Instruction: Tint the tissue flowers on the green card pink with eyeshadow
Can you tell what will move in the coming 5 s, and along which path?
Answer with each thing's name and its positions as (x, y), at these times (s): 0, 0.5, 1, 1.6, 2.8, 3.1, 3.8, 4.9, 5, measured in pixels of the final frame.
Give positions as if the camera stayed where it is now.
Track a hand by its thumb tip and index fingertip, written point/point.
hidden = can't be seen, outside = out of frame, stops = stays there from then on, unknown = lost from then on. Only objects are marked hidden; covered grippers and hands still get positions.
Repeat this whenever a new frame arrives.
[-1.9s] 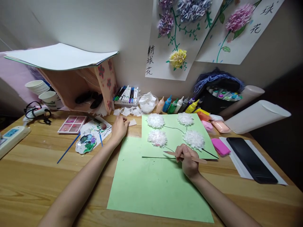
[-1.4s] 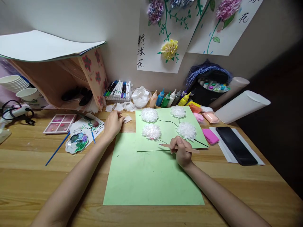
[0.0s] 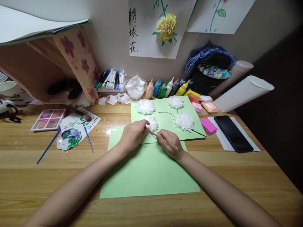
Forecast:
peach sculpting tool: (163, 140) (159, 133) (156, 114) (157, 113) (171, 138) (171, 138) (172, 139) (159, 134) (159, 134)
small white tissue square: hidden hidden hidden hidden hidden hidden (120, 103) (146, 135) (146, 134)
left hand: (147, 128)/(148, 125) (134, 119)/(137, 119) (134, 120)/(137, 119) (134, 120)/(137, 119) (122, 99)/(120, 99) (121, 99)/(120, 101) (121, 101)/(121, 102) (143, 133)/(144, 134) (144, 133)/(144, 134)
right hand: (158, 135)/(158, 142) (155, 126)/(159, 136) (149, 110)/(151, 122) (148, 107)/(153, 118) (167, 129)/(163, 138) (167, 130)/(163, 139) (168, 131)/(164, 140) (154, 130)/(154, 133) (154, 130)/(154, 133)

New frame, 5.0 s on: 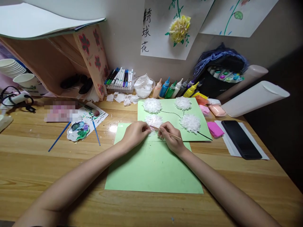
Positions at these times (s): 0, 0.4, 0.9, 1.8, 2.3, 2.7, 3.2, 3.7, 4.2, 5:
peach sculpting tool: (165, 132) (173, 139) (170, 134) (162, 130) (168, 132) (166, 127) (161, 117) (181, 130) (179, 135) (166, 134)
left hand: (149, 131)/(150, 132) (152, 131)/(153, 131) (152, 130)/(152, 130) (151, 127)/(149, 127) (149, 127)/(149, 126) (149, 126)/(148, 125) (148, 124)/(148, 126) (139, 115)/(142, 119) (125, 101)/(127, 102) (148, 135)/(148, 136)
right hand: (160, 128)/(160, 132) (169, 130)/(165, 138) (166, 128)/(164, 134) (160, 122)/(161, 131) (163, 123)/(162, 133) (161, 118)/(161, 129) (153, 109)/(156, 121) (177, 119)/(173, 130) (176, 125)/(171, 135) (160, 128)/(160, 136)

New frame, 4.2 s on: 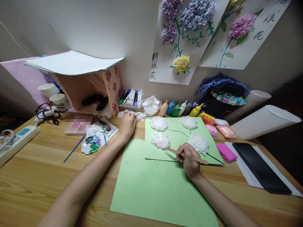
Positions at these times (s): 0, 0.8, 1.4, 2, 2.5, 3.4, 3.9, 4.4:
peach sculpting tool: (188, 156) (174, 154) (176, 158) (171, 151) (171, 154) stops
small white tissue square: hidden (159, 155) (159, 149) (160, 147) hidden hidden hidden hidden
left hand: (136, 119)/(137, 119) (156, 153)/(156, 154) (156, 145)/(157, 146) stops
right hand: (184, 145)/(179, 155) (168, 147)/(168, 156) (171, 150)/(169, 158) (166, 142)/(168, 152) stops

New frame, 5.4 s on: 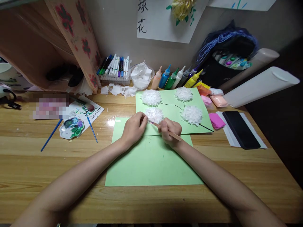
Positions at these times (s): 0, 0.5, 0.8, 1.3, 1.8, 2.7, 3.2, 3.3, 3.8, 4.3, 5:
peach sculpting tool: (167, 132) (173, 130) (172, 129) (172, 130) (172, 129) (167, 128) (168, 131) (167, 131) (164, 126) (165, 129) (164, 125)
small white tissue square: hidden hidden hidden hidden (129, 90) (153, 129) (153, 125) (153, 124) hidden hidden hidden
left hand: (146, 117)/(147, 121) (126, 98)/(123, 94) (131, 92)/(131, 92) (133, 90)/(132, 88) (127, 82)/(127, 84) (149, 126)/(150, 129) (150, 122)/(150, 123) (150, 122)/(150, 123) (140, 113)/(142, 117) stops
right hand: (162, 122)/(161, 132) (170, 120)/(165, 131) (170, 121)/(165, 130) (169, 121)/(165, 131) (169, 121)/(165, 132) (161, 120)/(162, 129) (162, 124)/(163, 133) (161, 123)/(163, 132) (159, 118)/(161, 127) (160, 120)/(161, 130) (159, 115)/(159, 126)

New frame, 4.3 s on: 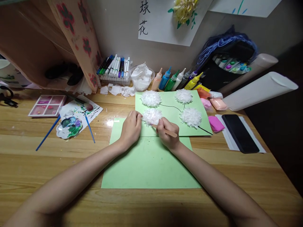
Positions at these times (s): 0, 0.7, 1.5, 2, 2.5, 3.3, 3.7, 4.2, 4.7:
peach sculpting tool: (164, 131) (163, 127) (163, 129) (172, 132) (171, 132) (172, 133) (168, 127) (173, 127) (168, 129)
small white tissue square: hidden hidden hidden hidden hidden hidden (127, 87) (147, 113) (157, 115)
left hand: (139, 115)/(142, 119) (140, 115)/(142, 119) (138, 114)/(141, 117) (129, 89)/(131, 90) (117, 87)/(119, 88) (129, 90)/(128, 90) (125, 83)/(125, 85) (145, 109)/(141, 110) (157, 118)/(156, 113)
right hand: (160, 121)/(160, 132) (158, 117)/(159, 128) (160, 120)/(159, 131) (169, 123)/(163, 132) (169, 123)/(163, 133) (169, 123)/(164, 134) (162, 120)/(161, 126) (167, 117)/(159, 117) (156, 124)/(161, 126)

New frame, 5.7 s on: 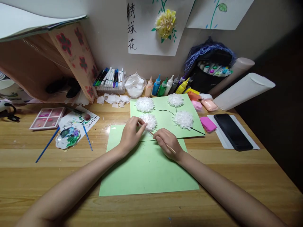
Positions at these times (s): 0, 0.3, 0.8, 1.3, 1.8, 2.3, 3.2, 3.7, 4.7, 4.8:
peach sculpting tool: (163, 142) (163, 140) (155, 115) (164, 126) (158, 125) (158, 116) (175, 136) (174, 136) (165, 134) (165, 133)
small white tissue square: hidden hidden hidden hidden hidden hidden hidden (122, 115) (148, 140) (149, 137)
left hand: (145, 124)/(144, 126) (136, 119)/(136, 123) (136, 120)/(137, 123) (137, 120)/(137, 124) (137, 120)/(137, 124) (137, 120)/(137, 124) (122, 98)/(123, 101) (120, 111)/(122, 112) (146, 135)/(149, 136) (147, 133)/(149, 133)
right hand: (157, 137)/(154, 141) (157, 134)/(154, 139) (146, 108)/(149, 122) (157, 117)/(156, 129) (153, 117)/(152, 129) (151, 108)/(151, 122) (174, 127)/(166, 137) (172, 128)/(165, 138) (159, 128)/(156, 135) (159, 127)/(156, 133)

